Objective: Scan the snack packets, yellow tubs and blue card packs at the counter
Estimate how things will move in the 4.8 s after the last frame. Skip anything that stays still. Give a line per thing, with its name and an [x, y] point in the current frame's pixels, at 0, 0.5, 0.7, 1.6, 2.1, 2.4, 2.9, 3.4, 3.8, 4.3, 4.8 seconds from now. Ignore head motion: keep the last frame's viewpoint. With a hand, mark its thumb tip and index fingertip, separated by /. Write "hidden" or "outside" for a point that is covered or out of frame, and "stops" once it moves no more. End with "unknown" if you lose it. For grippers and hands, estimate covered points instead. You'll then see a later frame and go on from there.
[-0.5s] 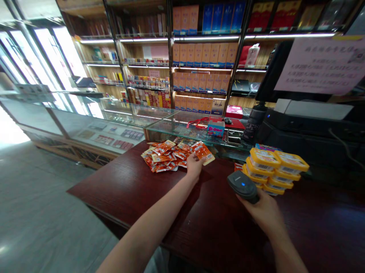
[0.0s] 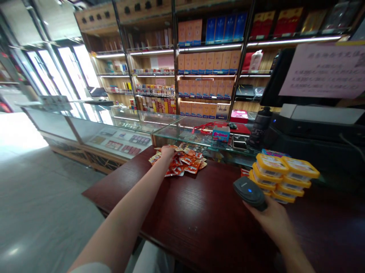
orange snack packet: [245, 173] [245, 173] [245, 173] [243, 172] [223, 173] [218, 165] [212, 163] [213, 163] [217, 163] [180, 147] hidden
left hand: [178, 143]/[175, 145] [176, 151]/[176, 149] [194, 156]/[196, 152] [244, 179]/[249, 177] [224, 182]/[218, 172] [220, 171]/[216, 167] [215, 169]/[211, 161] [214, 170]/[211, 162] [219, 169]/[214, 165] [187, 147]/[184, 146] [189, 153]/[188, 150]
right hand: [247, 200]/[250, 196] [247, 201]/[249, 196] [248, 203]/[250, 197] [250, 202]/[252, 201] [249, 203]/[251, 197] [249, 201]/[251, 194] [245, 201]/[246, 198] [245, 200]/[251, 207] [247, 199]/[250, 195] [246, 200]/[248, 198] [243, 200]/[244, 194]

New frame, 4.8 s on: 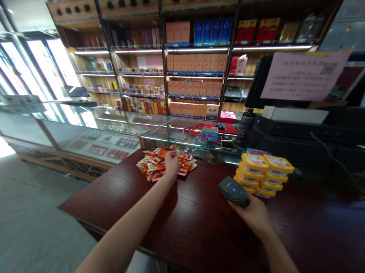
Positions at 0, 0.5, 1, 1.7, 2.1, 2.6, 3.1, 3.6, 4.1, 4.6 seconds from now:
dark gray barcode scanner: [234, 191] [255, 196] [285, 214] [222, 186] [224, 187] [231, 188] [229, 188] [230, 188] [236, 187] [269, 200]
yellow lidded tub: [254, 162] [254, 162] [256, 161] [199, 166] [200, 168] [203, 169] [199, 161] [192, 159] stops
left hand: [179, 156]/[177, 153] [231, 166]/[237, 158] [246, 157]/[247, 155] [193, 172]/[197, 170] [194, 173]/[197, 173] [202, 178]/[207, 173] [200, 167]/[204, 162] [192, 165]/[196, 161] [212, 169]/[218, 160] [245, 174]/[250, 171]
right hand: [231, 200]/[232, 194] [250, 209]/[252, 199] [285, 228]/[282, 220] [217, 197]/[221, 191] [220, 197]/[221, 191] [228, 198]/[230, 192] [228, 199]/[229, 190] [229, 197]/[230, 189] [234, 198]/[238, 191] [266, 211]/[269, 208]

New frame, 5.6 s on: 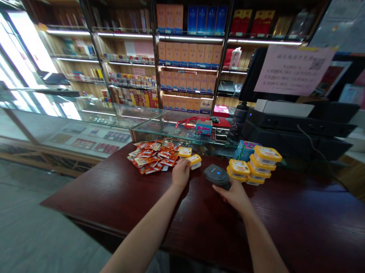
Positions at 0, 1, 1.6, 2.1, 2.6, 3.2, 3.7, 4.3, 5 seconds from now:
dark gray barcode scanner: hidden [225, 174] [219, 175] [242, 174] [268, 186] [230, 170] [217, 177] stops
yellow lidded tub: [194, 161] [187, 146] stops
yellow lidded tub: [240, 168] [240, 168] [240, 168] [240, 168] [245, 168] [200, 162] [195, 163] [196, 164] [188, 139]
left hand: [189, 165]/[192, 164] [182, 150]/[185, 149] [181, 152]/[184, 148] [216, 167]/[222, 162] [232, 172]/[236, 170] [192, 165]/[193, 163] [190, 168]/[189, 167] [191, 168]/[190, 167] [181, 143]/[184, 141]

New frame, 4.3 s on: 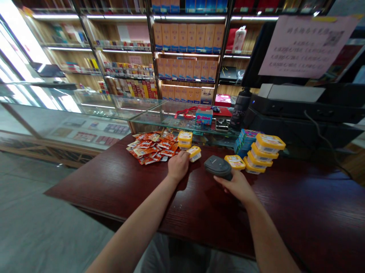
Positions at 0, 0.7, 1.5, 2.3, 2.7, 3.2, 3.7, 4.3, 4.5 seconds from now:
dark gray barcode scanner: [218, 168] [217, 166] [215, 166] [261, 172] [243, 164] [222, 166] stops
yellow lidded tub: [194, 153] [185, 127] stops
yellow lidded tub: [235, 162] [235, 162] [235, 162] [237, 161] [210, 155] [196, 153] [196, 154] [196, 139] [186, 119]
left hand: [190, 158]/[189, 157] [178, 133]/[182, 131] [183, 144]/[187, 137] [232, 168]/[233, 167] [203, 158]/[206, 158] [190, 159]/[192, 158] [190, 159]/[192, 159] [188, 146]/[191, 144] [181, 128]/[184, 126]
right hand: [214, 177]/[217, 175] [214, 175]/[217, 171] [213, 176]/[215, 171] [258, 182]/[260, 179] [241, 175]/[243, 166] [218, 176]/[220, 168] stops

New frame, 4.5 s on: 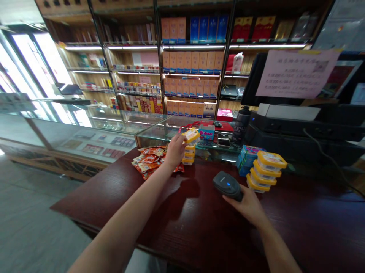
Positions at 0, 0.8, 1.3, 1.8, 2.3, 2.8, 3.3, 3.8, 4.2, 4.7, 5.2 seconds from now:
dark gray barcode scanner: [228, 185] [225, 185] [235, 185] [269, 200] [251, 193] [230, 183] [231, 189] [233, 189] [231, 189] [231, 190] [237, 187]
yellow lidded tub: [271, 161] [271, 161] [271, 161] [274, 156] [222, 162] [203, 168] [204, 169] [200, 168] [202, 165] [203, 160] [205, 159]
left hand: [186, 144]/[188, 143] [184, 143]/[187, 138] [224, 161]/[232, 157] [263, 160]/[266, 160] [214, 163]/[215, 163] [198, 174]/[197, 173] [200, 174]/[199, 174] [196, 173]/[200, 171] [204, 179]/[210, 172] [200, 174]/[204, 164] [219, 172]/[225, 163]
right hand: [224, 196]/[225, 188] [223, 196]/[224, 188] [236, 198]/[239, 190] [270, 213]/[272, 207] [250, 205]/[250, 196] [226, 194]/[226, 186] [228, 201]/[229, 192] [234, 200]/[236, 195] [233, 201]/[234, 195] [233, 201]/[234, 196] [240, 197]/[243, 194]

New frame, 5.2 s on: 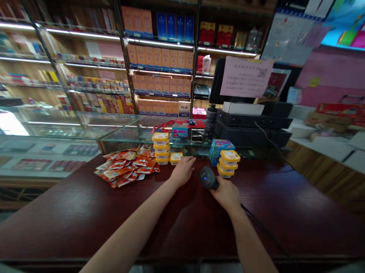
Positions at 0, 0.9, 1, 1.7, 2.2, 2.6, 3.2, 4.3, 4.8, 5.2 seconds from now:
dark gray barcode scanner: [209, 178] [233, 186] [231, 186] [221, 183] [214, 182] [216, 186] [216, 186] [216, 187] [223, 180] [240, 175]
yellow lidded tub: [230, 157] [215, 156] [208, 159] [193, 168] [193, 169] [187, 160] [177, 153] stops
left hand: [192, 168]/[197, 159] [209, 161]/[208, 160] [203, 164]/[201, 163] [190, 174]/[188, 173] [191, 175]/[189, 172] [180, 164]/[182, 164] [174, 158]/[176, 158] [172, 159]/[176, 156] [194, 166]/[199, 163] [224, 169]/[227, 164]
right hand: [211, 187]/[214, 184] [233, 196]/[236, 192] [230, 195]/[232, 190] unknown

